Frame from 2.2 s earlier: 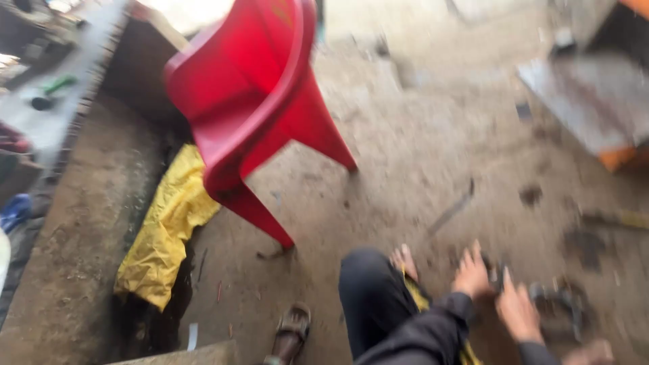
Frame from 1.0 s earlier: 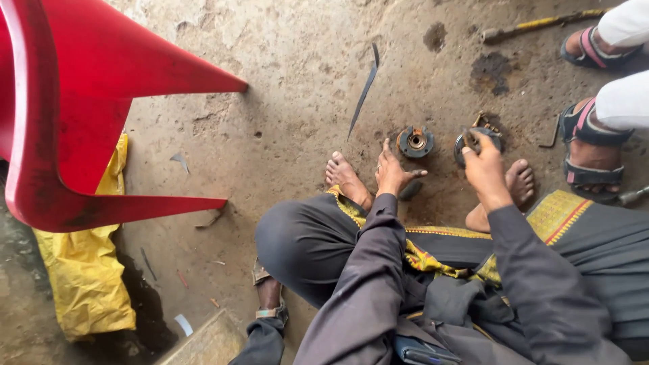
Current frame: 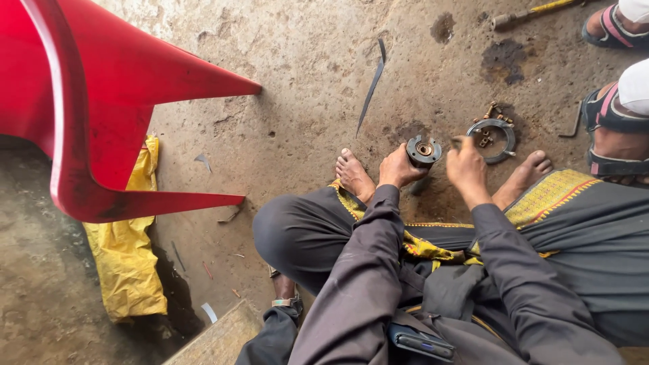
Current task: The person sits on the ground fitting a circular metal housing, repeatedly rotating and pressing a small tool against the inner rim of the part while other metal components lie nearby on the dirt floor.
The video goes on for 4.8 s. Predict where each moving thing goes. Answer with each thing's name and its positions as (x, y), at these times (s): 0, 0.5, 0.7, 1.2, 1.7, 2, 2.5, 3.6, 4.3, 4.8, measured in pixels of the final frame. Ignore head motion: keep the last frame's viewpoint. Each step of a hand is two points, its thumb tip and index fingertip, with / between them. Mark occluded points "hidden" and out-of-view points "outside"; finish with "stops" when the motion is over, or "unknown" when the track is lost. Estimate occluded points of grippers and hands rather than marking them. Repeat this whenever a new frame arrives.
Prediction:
round dark metal housing: (424, 152) (406, 163) (402, 157) (395, 166) (399, 198) (397, 186) (394, 178) (406, 171) (398, 165) (406, 158)
small flat metal scraper: (456, 142) (453, 126) (447, 127) (450, 148) (446, 153) (450, 153) (444, 162) hidden (423, 163) (414, 171)
bronze cylindrical bushing: (425, 150) (397, 143) (382, 140) (382, 140) (382, 140) (382, 140) (382, 140) (467, 172) (476, 155) (476, 155)
left hand: (429, 167)/(409, 148) (318, 220)/(310, 218) (281, 248)/(276, 243) (277, 257)/(272, 248) (411, 164)/(417, 178) (394, 155)/(386, 172) (408, 170)/(379, 148) (418, 180)/(392, 146) (410, 185)/(377, 145) (416, 174)/(390, 143)
right hand: (454, 148)/(457, 136) (452, 133)/(456, 126) (448, 134)/(451, 128) (448, 153)/(450, 145) (446, 158)/(449, 147) (444, 164)/(453, 152) (438, 163)/(448, 154) (464, 172)/(486, 169) (420, 168)/(423, 154) (412, 188)/(414, 170)

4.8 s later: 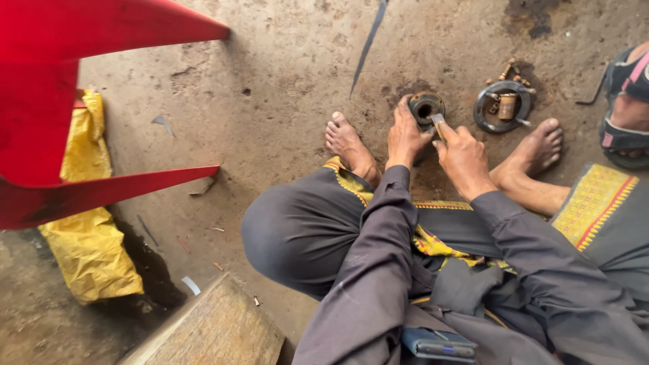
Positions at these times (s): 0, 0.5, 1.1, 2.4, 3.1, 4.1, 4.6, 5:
small flat metal scraper: (439, 125) (438, 124) (438, 116) (442, 106) (441, 105) (446, 104) (448, 104) (448, 99)
left hand: (437, 128)/(408, 91) (435, 126)/(410, 89) (432, 130)/(412, 89) (441, 126)/(405, 86) (442, 122)/(406, 83) (442, 120)/(414, 80) (440, 122)/(417, 78) (446, 121)/(411, 78)
right hand: (435, 145)/(439, 124) (438, 144)/(438, 120) (439, 137)/(438, 114) (445, 129)/(442, 109) (447, 127)/(442, 107) (451, 125)/(445, 104) stops

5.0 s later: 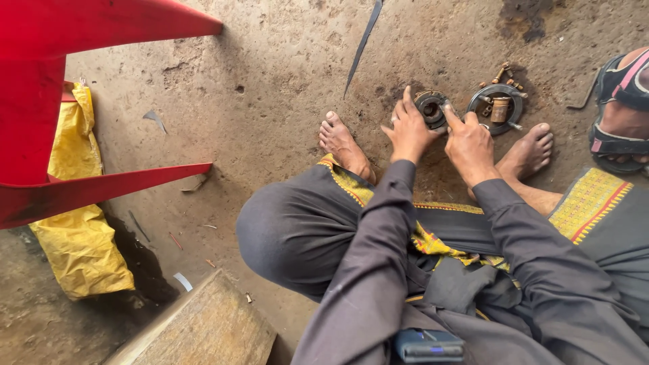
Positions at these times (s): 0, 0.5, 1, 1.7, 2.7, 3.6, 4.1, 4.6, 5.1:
small flat metal scraper: (446, 108) (444, 107) (442, 106) (451, 113) (446, 100) (449, 101) (445, 96) (471, 75) (463, 53)
left hand: (443, 129)/(409, 85) (442, 127)/(409, 90) (436, 132)/(416, 87) (445, 125)/(408, 91) (435, 129)/(420, 82) (446, 124)/(421, 81) (442, 127)/(423, 80) (447, 130)/(411, 87) (450, 122)/(417, 85)
right hand: (450, 132)/(446, 110) (450, 132)/(443, 111) (452, 130)/(444, 108) (454, 131)/(450, 110) (454, 125)/(447, 104) (458, 124)/(450, 103) (455, 116)/(448, 95) (476, 78)/(477, 63) (463, 49)/(459, 46)

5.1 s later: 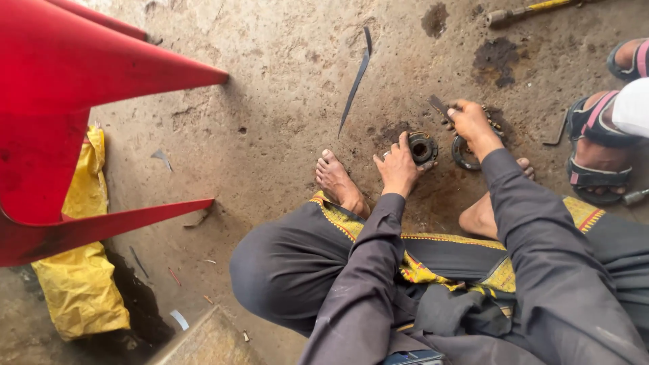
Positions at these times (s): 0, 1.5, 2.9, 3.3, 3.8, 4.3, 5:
small flat metal scraper: (440, 106) (440, 131) hidden (433, 161) (434, 158) (434, 155) (430, 152)
left hand: (434, 165)/(402, 132) (428, 114)/(423, 112) (428, 161)/(399, 124) (425, 163)/(405, 127) (423, 164)/(404, 130) (427, 163)/(405, 130) (422, 163)/(402, 126)
right hand: (439, 103)/(436, 100) (450, 136)/(442, 130) (445, 161)/(455, 137) (432, 179)/(431, 156) (437, 174)/(433, 150) (442, 175)/(433, 148) (433, 174)/(429, 152)

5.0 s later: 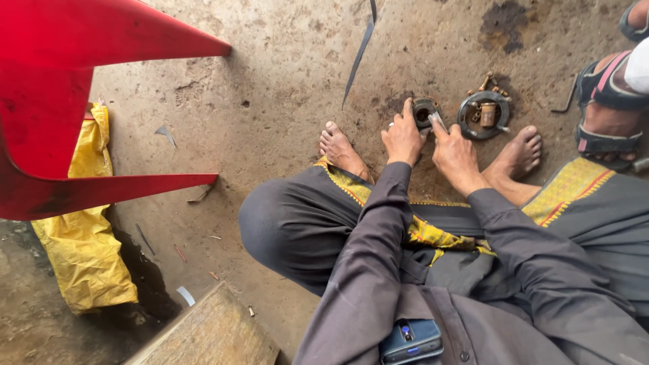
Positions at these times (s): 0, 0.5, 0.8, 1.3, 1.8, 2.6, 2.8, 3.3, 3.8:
small flat metal scraper: (435, 121) (436, 113) (436, 113) (441, 123) (430, 136) (431, 132) stops
left hand: (426, 133)/(406, 94) (424, 133)/(407, 96) (426, 133)/(409, 95) (430, 141)/(421, 98) (427, 144)/(406, 99) (428, 141)/(401, 104) stops
right hand: (438, 143)/(434, 121) (440, 139)/(434, 116) (443, 138)/(436, 115) (443, 146)/(438, 122) (431, 156)/(429, 135) (436, 150)/(431, 124) stops

